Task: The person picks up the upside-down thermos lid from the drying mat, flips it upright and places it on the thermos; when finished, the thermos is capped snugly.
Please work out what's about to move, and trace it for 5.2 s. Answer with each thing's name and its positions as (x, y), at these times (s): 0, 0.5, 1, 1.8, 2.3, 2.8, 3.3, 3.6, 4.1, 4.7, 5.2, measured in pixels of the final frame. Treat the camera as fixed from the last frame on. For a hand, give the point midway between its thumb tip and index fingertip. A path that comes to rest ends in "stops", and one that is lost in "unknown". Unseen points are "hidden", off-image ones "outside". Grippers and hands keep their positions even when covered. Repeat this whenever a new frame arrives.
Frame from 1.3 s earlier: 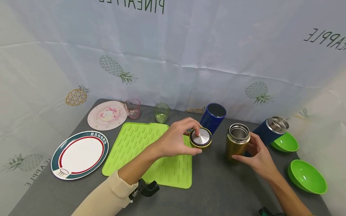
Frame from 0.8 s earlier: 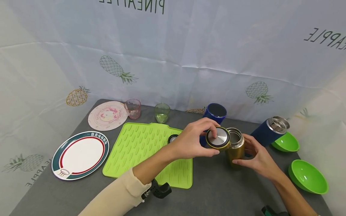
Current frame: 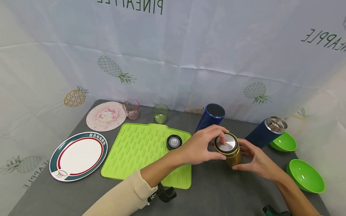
left hand: (226, 153) (223, 151) (223, 153) (230, 149) (230, 151) (230, 154) (231, 156) (230, 155) (228, 157) (233, 156) (233, 155)

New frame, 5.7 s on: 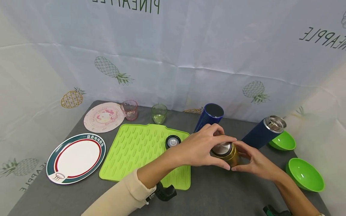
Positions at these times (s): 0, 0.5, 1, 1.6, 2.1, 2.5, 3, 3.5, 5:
gold thermos lid with silver top: (223, 148) (223, 148) (222, 149) (221, 149) (222, 149) (222, 147) (221, 149) (221, 147) (243, 125)
gold thermos body: (232, 158) (232, 158) (231, 159) (231, 159) (231, 159) (232, 158) (230, 159) (231, 158) (235, 140)
left hand: (233, 156) (233, 156) (231, 156) (230, 158) (229, 159) (232, 153) (226, 163) (231, 157) (190, 139)
right hand: (231, 156) (231, 157) (231, 157) (231, 156) (231, 157) (230, 155) (230, 158) (230, 156) (241, 138)

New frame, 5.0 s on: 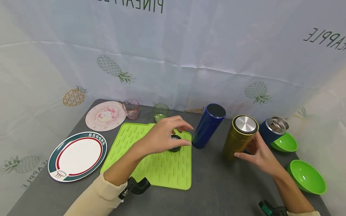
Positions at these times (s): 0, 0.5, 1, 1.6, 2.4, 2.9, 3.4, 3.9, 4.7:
gold thermos lid with silver top: (245, 126) (245, 120) stops
gold thermos body: (237, 140) (234, 136) (233, 134) (234, 133) stops
navy thermos lid with black top: (175, 143) (175, 143) (174, 143) (174, 142) (175, 142) (176, 135) (192, 138) (197, 144) (199, 144)
left hand: (192, 139) (179, 140) (175, 144) (177, 144) (177, 145) (179, 138) (193, 141) (198, 147) (198, 139)
right hand: (242, 139) (237, 135) (236, 133) (237, 133) (238, 137) (258, 143) (223, 146) (204, 149) (206, 150)

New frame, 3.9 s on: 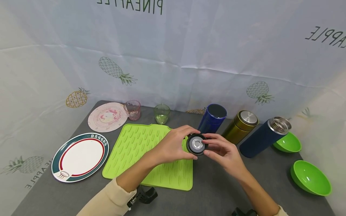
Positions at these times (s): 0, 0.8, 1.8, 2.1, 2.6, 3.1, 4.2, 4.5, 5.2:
left hand: (199, 147) (198, 140) (196, 142) (198, 143) (199, 144) (200, 146) (200, 150) stops
right hand: (205, 149) (207, 150) (208, 145) (210, 147) (211, 148) (210, 149) (226, 149) (255, 145) (286, 135)

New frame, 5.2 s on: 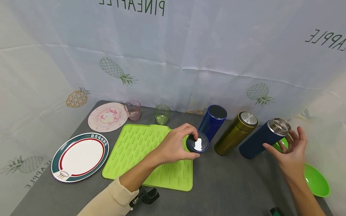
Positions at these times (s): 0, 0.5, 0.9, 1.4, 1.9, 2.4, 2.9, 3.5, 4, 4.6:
navy thermos lid with black top: (197, 143) (197, 143) (197, 143) (198, 141) (206, 142) (229, 144) (240, 150) (238, 150) (236, 152) (236, 155)
matte navy thermos body: (263, 139) (264, 138) (263, 139) (268, 145) (257, 157) (251, 158) (250, 166) (248, 166) stops
left hand: (198, 150) (197, 150) (198, 150) (199, 149) (207, 150) (231, 152) (241, 159) (239, 159) (244, 160) (247, 164)
right hand: (286, 136) (270, 139) (270, 139) (273, 146) (261, 156) (253, 158) (249, 163) (248, 165) stops

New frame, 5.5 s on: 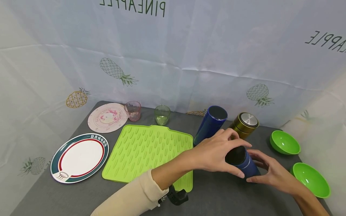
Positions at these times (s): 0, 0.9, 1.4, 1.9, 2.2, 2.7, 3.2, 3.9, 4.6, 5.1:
left hand: (248, 163) (243, 167) (245, 166) (246, 165) (243, 168) (241, 168) (246, 163) (246, 164) (242, 166) (240, 169)

